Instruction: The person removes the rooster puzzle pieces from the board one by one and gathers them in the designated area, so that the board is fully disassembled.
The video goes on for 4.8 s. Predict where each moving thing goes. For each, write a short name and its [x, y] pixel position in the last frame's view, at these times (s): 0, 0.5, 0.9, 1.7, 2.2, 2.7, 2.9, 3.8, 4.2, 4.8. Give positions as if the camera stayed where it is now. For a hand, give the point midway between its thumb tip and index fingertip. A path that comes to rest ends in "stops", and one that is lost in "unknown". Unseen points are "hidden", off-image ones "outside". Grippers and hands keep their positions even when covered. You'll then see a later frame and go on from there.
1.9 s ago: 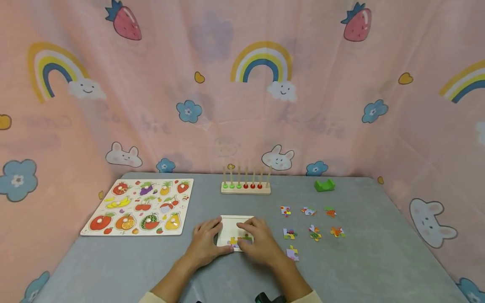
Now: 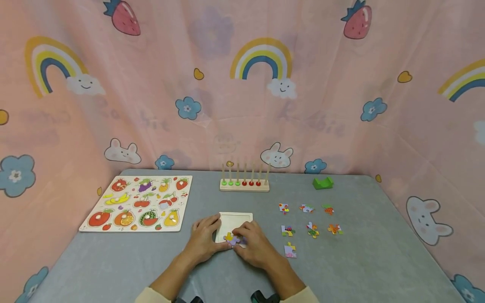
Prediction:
yellow and purple puzzle piece: [231, 239] [236, 234] [240, 231] [262, 227] [280, 226] [293, 228] [301, 228] [324, 241] [321, 247] [319, 250]
right hand: [240, 239] [245, 232] [250, 229] [269, 225] [286, 224] [300, 226] [308, 227] [331, 238] [328, 244] [325, 247]

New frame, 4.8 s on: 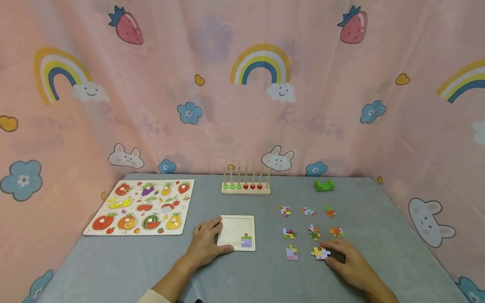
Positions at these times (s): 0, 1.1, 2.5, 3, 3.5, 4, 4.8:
right hand: [327, 250] [319, 229] [263, 217] [255, 225] [252, 233] [251, 238] [253, 238]

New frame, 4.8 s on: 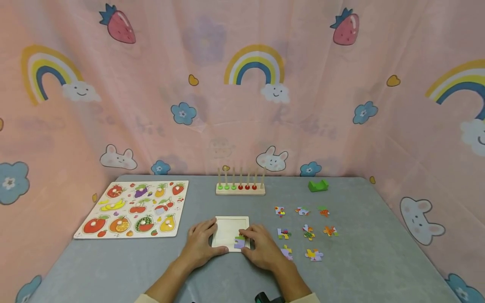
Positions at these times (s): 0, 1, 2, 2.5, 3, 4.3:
green and purple puzzle piece: [239, 242] [246, 235] [276, 230] [297, 232] [318, 238] [338, 251]
right hand: [248, 239] [254, 231] [285, 228] [306, 230] [326, 235] [346, 248]

